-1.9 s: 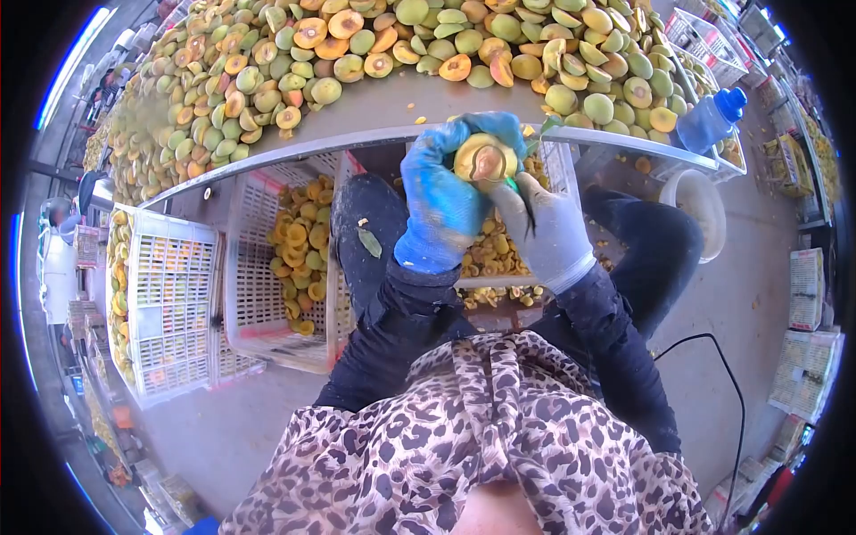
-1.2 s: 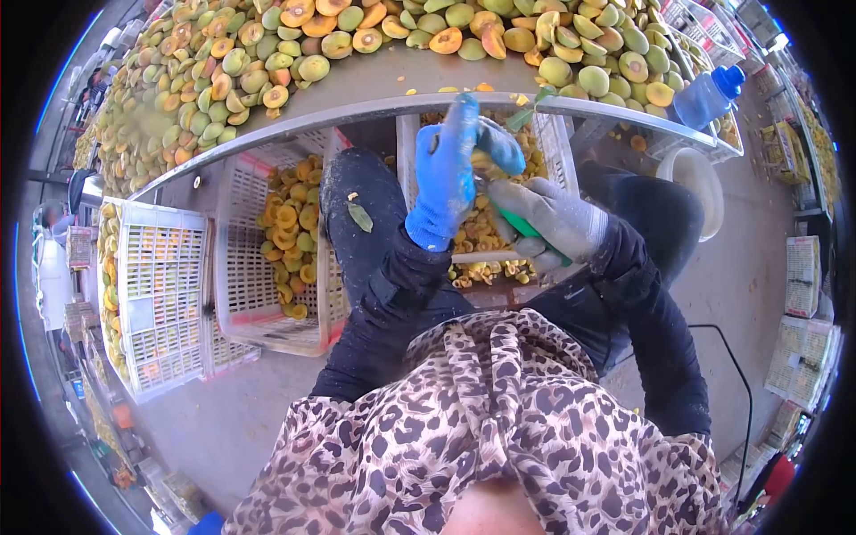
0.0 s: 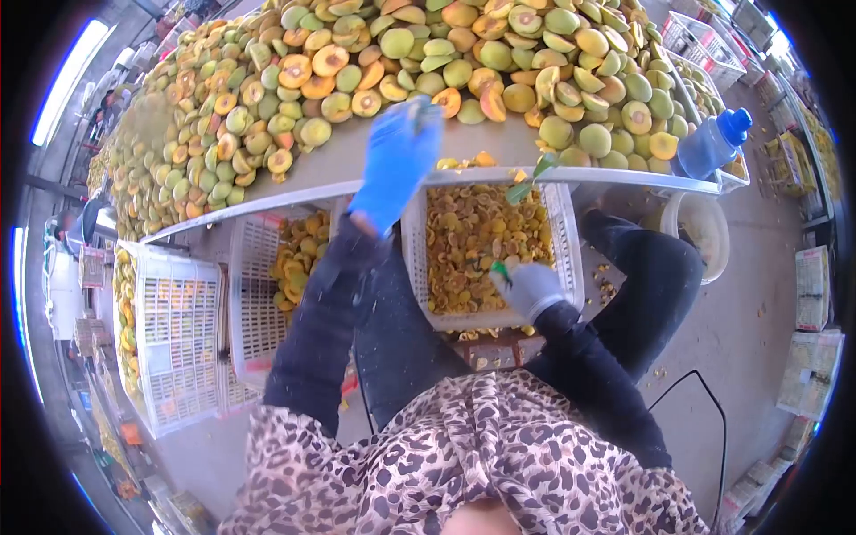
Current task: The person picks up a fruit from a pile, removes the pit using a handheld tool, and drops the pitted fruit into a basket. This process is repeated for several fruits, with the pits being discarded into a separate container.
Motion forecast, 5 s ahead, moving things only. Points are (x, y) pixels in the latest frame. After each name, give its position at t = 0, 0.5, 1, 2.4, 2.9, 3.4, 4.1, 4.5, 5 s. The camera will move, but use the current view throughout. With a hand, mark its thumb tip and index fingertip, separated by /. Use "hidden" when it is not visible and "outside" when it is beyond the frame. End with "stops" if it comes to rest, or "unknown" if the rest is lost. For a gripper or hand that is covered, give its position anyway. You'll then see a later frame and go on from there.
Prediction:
green-handled pitting tool: (499, 270) (499, 271) (482, 242) (502, 253) (539, 249) (498, 282) (491, 244) (478, 268) (496, 314)
red-blushed peach half: (492, 104) (484, 110) (457, 218) (443, 241) (303, 264) hidden hidden hidden hidden
green peach half: (469, 112) (469, 112) (469, 112) (469, 112) (469, 112) (470, 149) (469, 218) (456, 244) (471, 257)
left hand: (434, 121)/(419, 110) (481, 103)/(484, 102) (409, 188)/(455, 173) (410, 213)/(435, 207) (333, 245)/(327, 241) (497, 130)/(500, 105) (445, 191)/(469, 177) (407, 203)/(461, 206) (431, 196)/(487, 235)
right hand: (496, 271)/(513, 274) (495, 278)/(510, 276) (472, 254)/(481, 250) (491, 259)/(511, 259) (530, 250)/(548, 255) (498, 285)/(507, 281) (480, 253)/(499, 248) (470, 276)/(472, 281) (490, 281)/(499, 330)

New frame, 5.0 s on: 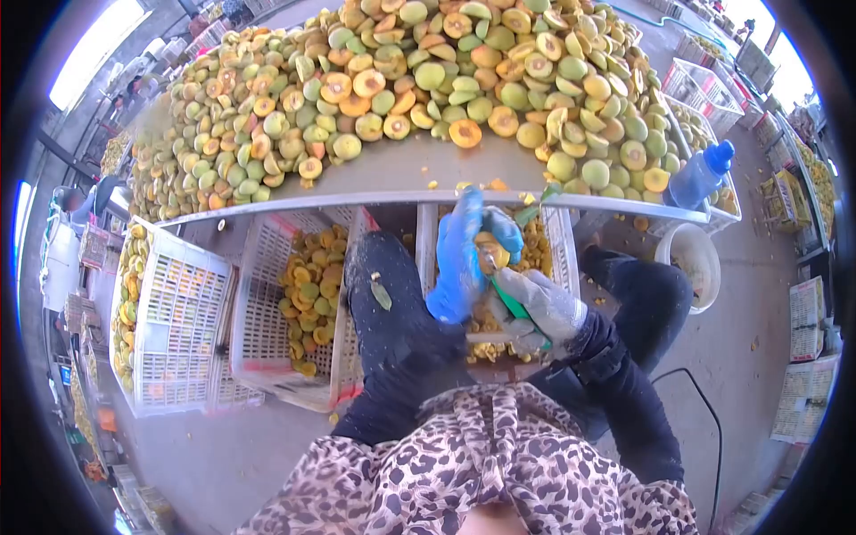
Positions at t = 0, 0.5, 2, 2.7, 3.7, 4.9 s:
green-handled pitting tool: (510, 300) (508, 282) (497, 280) (494, 250) (499, 299) (508, 251)
green peach half: (490, 251) (473, 237) hidden hidden hidden hidden
orange peach half: (464, 132) (464, 132) (469, 135) (479, 226) (481, 252) (452, 278)
left hand: (463, 194)/(505, 232) (453, 205)/(478, 210) (470, 135)/(472, 130) (478, 210)/(457, 171) (448, 202)/(484, 210) (435, 249)/(448, 237)
right hand: (506, 269)/(511, 316) (504, 284)/(521, 298) (495, 285)/(507, 287) (485, 258)/(488, 263) (504, 271)/(488, 310) (504, 252)/(522, 256)

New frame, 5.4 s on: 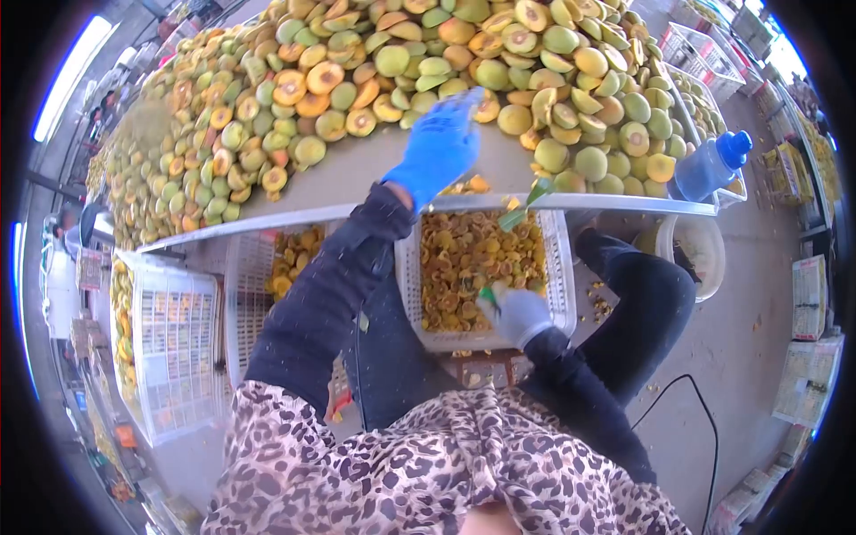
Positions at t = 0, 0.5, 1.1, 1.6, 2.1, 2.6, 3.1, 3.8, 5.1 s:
green-handled pitting tool: (487, 296) (489, 298) (473, 282) (471, 323) (471, 358) (478, 367) (494, 283) (507, 290) (520, 257)
yellow peach half: (515, 119) (494, 160) (438, 267) (453, 298) (435, 312) (449, 330) (426, 277) (282, 297) hidden
pale yellow peach half: (483, 107) (483, 107) (483, 107) (483, 107) (483, 107) (483, 107) (483, 107) (483, 107) (490, 164)
left hand: (476, 127)/(480, 93) (504, 150)/(501, 117) (461, 266)/(449, 214) (453, 262)/(444, 229) (394, 264)/(451, 280) (443, 284)/(478, 292) (394, 249)/(408, 242) (324, 219)/(317, 208) (498, 154)/(501, 150)
right hand: (481, 299)/(498, 300) (487, 306)/(500, 304) (463, 297)/(481, 291) (464, 332)/(492, 323) (456, 341)/(465, 364) (462, 336)/(481, 375) (483, 292)/(506, 291) (499, 294)/(517, 293) (508, 270)/(519, 265)

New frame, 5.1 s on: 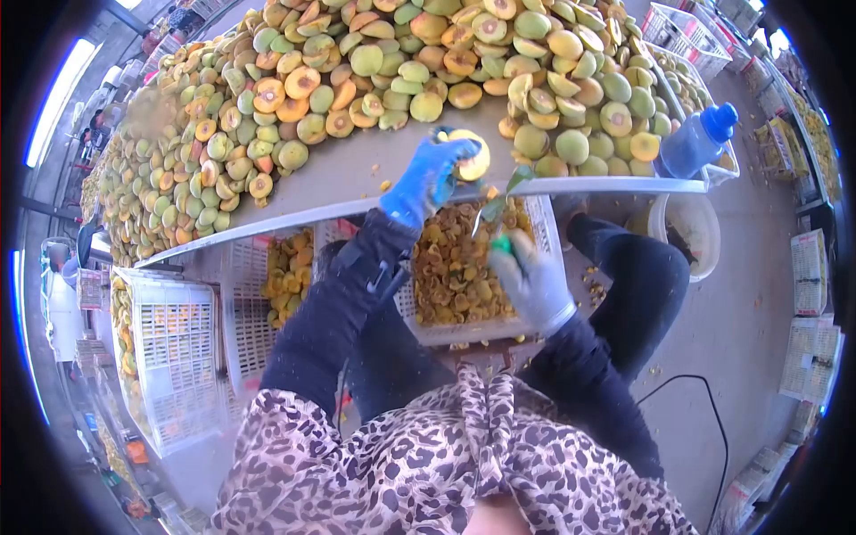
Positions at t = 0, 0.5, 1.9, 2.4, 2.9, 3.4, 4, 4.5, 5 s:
green-handled pitting tool: (500, 245) (459, 281) (476, 268) (474, 238) (483, 282) (483, 280) (495, 231) (450, 281) (460, 335)
pale yellow peach half: (467, 154) (417, 286) (404, 268) (402, 302) hidden hidden hidden hidden hidden
golden peach half: (464, 95) (464, 95) (464, 95) (464, 95) (464, 95) (460, 125) (450, 195) (425, 260) (410, 259)
left hand: (473, 144)/(477, 139) (425, 267)/(439, 220) (366, 236)/(389, 223) (391, 275)/(393, 253) (449, 112)/(443, 88) (484, 132)/(485, 102) (469, 192)/(458, 156) (371, 235)/(416, 212) (375, 215)/(431, 221)
right hand: (489, 259)/(500, 253) (446, 294)/(460, 286) (462, 281)/(485, 283) (482, 248)/(495, 246) (479, 287)/(494, 282) (478, 286)/(495, 283) (489, 242)/(500, 240) (442, 293)/(453, 288) (466, 298)/(458, 362)

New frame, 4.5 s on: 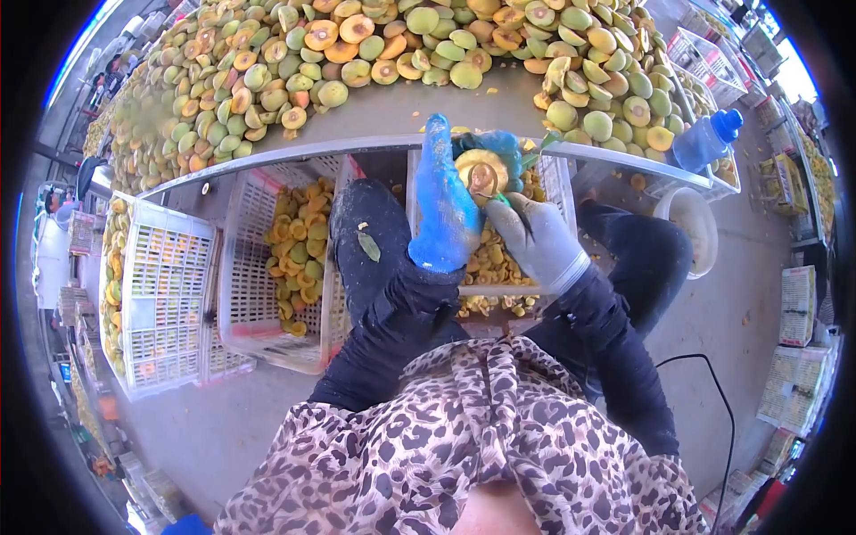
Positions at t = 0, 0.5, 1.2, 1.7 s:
green-handled pitting tool: (499, 199) (511, 241) (569, 159) (503, 71)
left hand: (436, 140)/(475, 134) (443, 123)/(496, 134) (315, 186)/(317, 180) (408, 114)/(422, 106)
right hand: (493, 205)/(496, 211) (520, 206)/(507, 269) (558, 164)/(572, 153) (505, 83)/(512, 60)

